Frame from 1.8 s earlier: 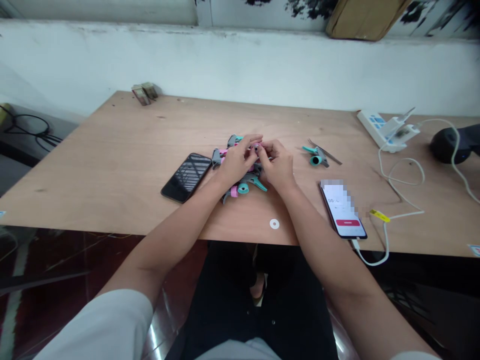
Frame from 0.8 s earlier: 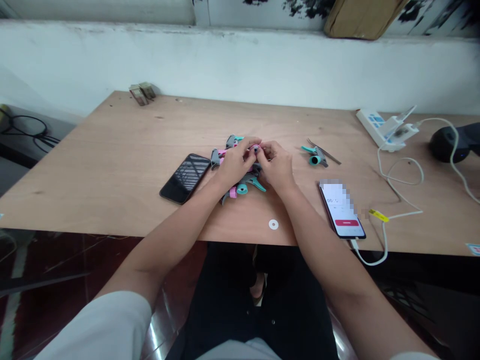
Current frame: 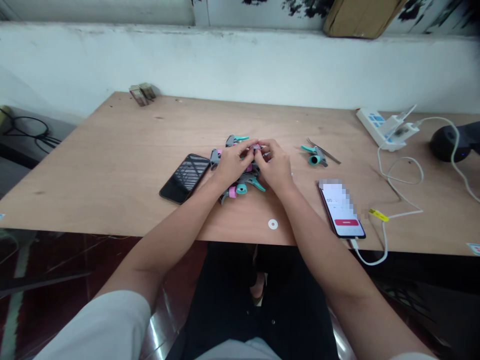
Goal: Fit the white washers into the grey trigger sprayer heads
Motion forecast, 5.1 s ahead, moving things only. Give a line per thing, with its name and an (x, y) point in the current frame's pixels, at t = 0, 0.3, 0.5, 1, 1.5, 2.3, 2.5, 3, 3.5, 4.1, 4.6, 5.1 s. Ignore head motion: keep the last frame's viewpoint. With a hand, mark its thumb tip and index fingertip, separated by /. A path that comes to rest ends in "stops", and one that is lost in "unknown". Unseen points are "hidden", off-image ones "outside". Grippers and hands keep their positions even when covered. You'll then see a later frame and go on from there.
grey and pink trigger sprayer head: (256, 154) (256, 154) (257, 154) (257, 200) (254, 194) stops
white washer: (256, 150) (256, 148) (258, 147) (263, 205) (257, 203) stops
white washer: (273, 224) (273, 224) (273, 224) hidden hidden (280, 175) (277, 158) (270, 161) (269, 159) (267, 157) (259, 151) (258, 147)
grey and teal trigger sprayer head: (315, 156) (315, 156) (315, 156) (315, 156) (315, 156) (315, 156) (315, 156) (315, 156) (312, 153) (291, 134) (259, 142) (263, 143)
left hand: (252, 151)/(260, 142) (254, 149)/(259, 137) (251, 146)/(256, 128) (241, 138)/(253, 134) (243, 138)/(251, 140) (262, 165)/(268, 143) (266, 168)/(273, 150) (268, 166)/(271, 158) (268, 166)/(269, 158) (266, 163)/(267, 155) (259, 156)/(261, 146) (257, 154)/(261, 142)
right hand: (256, 150)/(256, 146) (254, 155)/(255, 144) (256, 155)/(258, 143) (260, 208)/(262, 203) (252, 210)/(259, 196) (273, 175)/(281, 181) (269, 157)/(269, 168) (269, 160)/(271, 170) (312, 162)/(310, 154) (300, 135)/(300, 132) (265, 146)/(261, 143) (261, 148)/(260, 145)

